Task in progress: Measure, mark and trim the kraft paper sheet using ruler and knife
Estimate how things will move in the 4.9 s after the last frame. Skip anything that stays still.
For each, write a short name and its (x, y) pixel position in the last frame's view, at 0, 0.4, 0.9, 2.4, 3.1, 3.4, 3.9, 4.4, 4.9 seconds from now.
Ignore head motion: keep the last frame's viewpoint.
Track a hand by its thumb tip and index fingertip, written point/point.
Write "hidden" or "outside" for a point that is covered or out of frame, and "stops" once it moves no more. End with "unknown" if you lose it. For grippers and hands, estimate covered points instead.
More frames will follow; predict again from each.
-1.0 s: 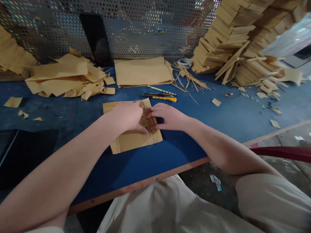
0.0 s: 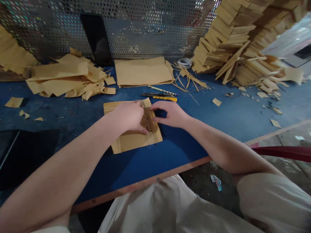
clear plastic ruler: (147, 124) (147, 124) (146, 123) (146, 124) (146, 125) (147, 124) (143, 130) (141, 160) (158, 121)
left hand: (148, 134)/(140, 116) (147, 134)/(140, 117) (147, 133)/(138, 117) (148, 134)/(139, 118) (148, 133)/(139, 118) (148, 133)/(141, 115) (145, 137)/(137, 120) (135, 117)/(137, 106) (133, 119)/(140, 93)
right hand: (152, 118)/(150, 112) (154, 111)/(157, 112) (147, 104)/(151, 108) (145, 101)/(147, 105) (152, 120)/(156, 124) (158, 133)/(163, 138) (148, 160)/(152, 158) (161, 190)/(163, 192) (173, 137)/(174, 145)

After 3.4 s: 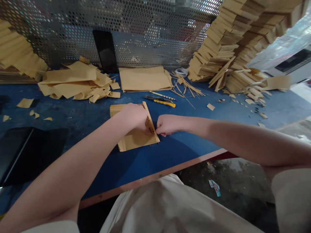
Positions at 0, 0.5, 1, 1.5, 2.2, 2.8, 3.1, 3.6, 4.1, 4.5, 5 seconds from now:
clear plastic ruler: (149, 126) (147, 130) (145, 158) (160, 121) (148, 124) (147, 125) stops
yellow and black utility knives: (163, 102) (163, 102) (163, 102) (163, 102) (163, 102) (163, 102) (158, 101) (164, 99) (155, 108) (151, 101) (147, 89)
left hand: (151, 134)/(144, 117) (148, 136)/(141, 121) (139, 118)/(140, 108) (136, 121)/(144, 97) (143, 124)/(142, 112) (146, 130)/(144, 110) (147, 132)/(143, 111) (146, 133)/(142, 114) stops
right hand: (160, 133)/(165, 138) (152, 157)/(155, 156) (165, 184)/(166, 187) (174, 136)/(176, 143) (152, 150)/(152, 140) (151, 140)/(153, 136) (161, 105)/(156, 99) (165, 101)/(163, 94) (152, 109)/(154, 103) (148, 104)/(150, 99) (142, 89)/(146, 84)

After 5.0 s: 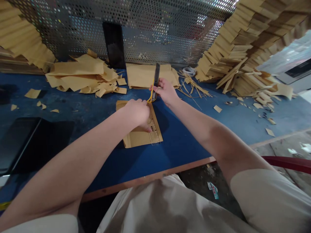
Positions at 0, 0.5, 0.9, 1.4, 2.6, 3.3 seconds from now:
yellow and black utility knives: (155, 85) (162, 86) (158, 85) (160, 80) (164, 92) (165, 103)
left hand: (151, 130)/(146, 111) (151, 131)/(147, 112) (151, 131)/(147, 111) (151, 131)/(148, 112) (152, 132)/(149, 108) (153, 134)/(153, 107)
right hand: (149, 85)/(154, 81) (158, 85)/(162, 83) (154, 87)/(157, 83) (153, 88)/(158, 82) (157, 100)/(160, 98) (158, 112)/(161, 106)

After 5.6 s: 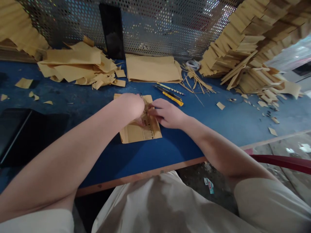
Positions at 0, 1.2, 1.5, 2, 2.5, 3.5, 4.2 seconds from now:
left hand: (143, 127)/(147, 99) (146, 126)/(150, 98) (147, 126)/(150, 98) (149, 127)/(151, 99) stops
right hand: (157, 115)/(149, 116) (157, 117)/(161, 118) (157, 124)/(157, 116) (157, 131)/(153, 115) (156, 122)/(153, 115) stops

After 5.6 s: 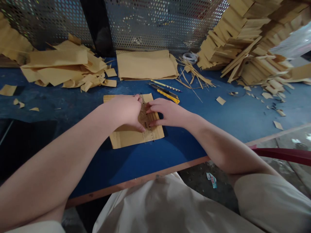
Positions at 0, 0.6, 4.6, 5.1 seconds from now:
left hand: (147, 132)/(143, 104) (145, 131)/(140, 102) (147, 129)/(144, 112) (144, 131)/(143, 106)
right hand: (150, 125)/(147, 116) (149, 125)/(146, 116) (148, 106)/(151, 109) (158, 139)/(163, 144)

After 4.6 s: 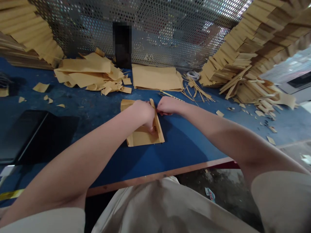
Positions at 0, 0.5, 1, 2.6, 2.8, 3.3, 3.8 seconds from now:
clear plastic ruler: (153, 126) (153, 126) (152, 132) (152, 151) (164, 152) (168, 120) (160, 122)
left hand: (157, 132)/(154, 116) (154, 133)/(153, 112) (148, 136)/(150, 120) unknown
right hand: (158, 111)/(161, 115) (167, 141)/(172, 146) (158, 150)/(155, 138) (166, 182)/(169, 186) (184, 178)/(187, 189) (180, 137)/(181, 143) (167, 140)/(170, 143)

